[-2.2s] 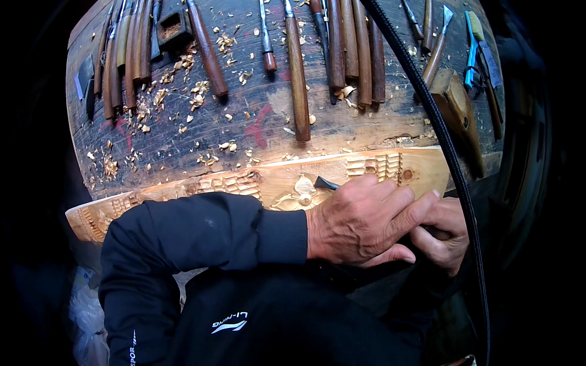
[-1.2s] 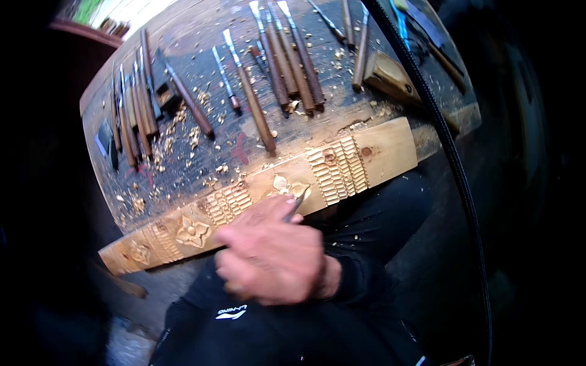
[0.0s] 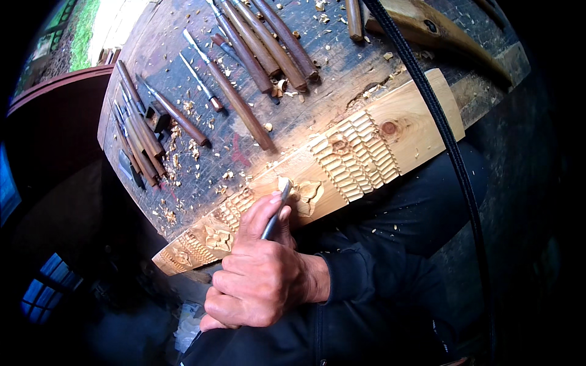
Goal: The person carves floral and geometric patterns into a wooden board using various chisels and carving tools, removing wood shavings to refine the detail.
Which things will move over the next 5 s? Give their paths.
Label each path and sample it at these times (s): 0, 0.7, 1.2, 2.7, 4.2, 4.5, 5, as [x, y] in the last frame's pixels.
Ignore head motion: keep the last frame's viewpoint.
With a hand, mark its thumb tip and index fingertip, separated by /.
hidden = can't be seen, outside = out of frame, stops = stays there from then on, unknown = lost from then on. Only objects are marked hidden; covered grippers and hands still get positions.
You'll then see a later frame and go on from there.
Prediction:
wooden-handled fishtail chisel: [261, 243] [262, 241] [251, 249] [276, 250] [266, 248] [268, 241] [271, 241]
left hand: [288, 208]/[274, 200] [288, 205]/[274, 198] [278, 216]/[262, 202] [307, 226]/[295, 208] [287, 238]/[278, 221] [296, 235]/[287, 215] [302, 234]/[292, 213]
right hand: [213, 317]/[229, 296] [211, 320]/[233, 293] [213, 296]/[229, 292] [205, 301]/[174, 291] [203, 323]/[184, 239] [212, 327]/[188, 246] [216, 331]/[196, 251]

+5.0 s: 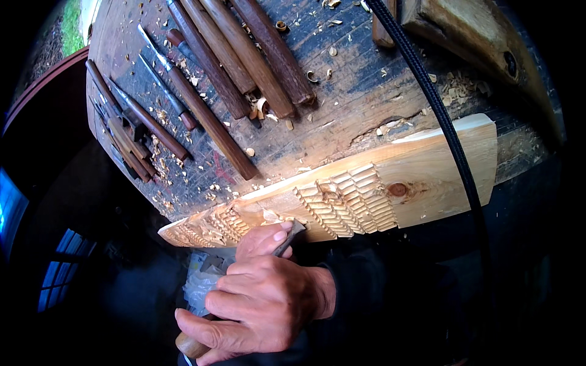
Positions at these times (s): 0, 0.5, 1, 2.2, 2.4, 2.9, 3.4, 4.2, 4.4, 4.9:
wooden-handled fishtail chisel: [253, 277] [248, 277] [251, 276] [272, 298] [269, 304] [301, 295] [296, 294] [297, 291] [289, 290] [280, 284]
left hand: [289, 250]/[281, 231] [284, 249]/[272, 230] [285, 248]/[276, 231] [304, 292]/[294, 263] [296, 296]/[287, 270] [310, 271]/[294, 257] [339, 244]/[313, 214] [335, 253]/[319, 249] [331, 258]/[313, 245] [317, 252]/[304, 240]
right hand: [207, 359]/[184, 311] [204, 364]/[175, 311] [204, 358]/[178, 309] [223, 331]/[227, 320] [236, 332]/[230, 320] [263, 319]/[258, 309] [260, 316]/[258, 316] [260, 336]/[273, 313] [250, 340]/[271, 314] [236, 343]/[262, 312]

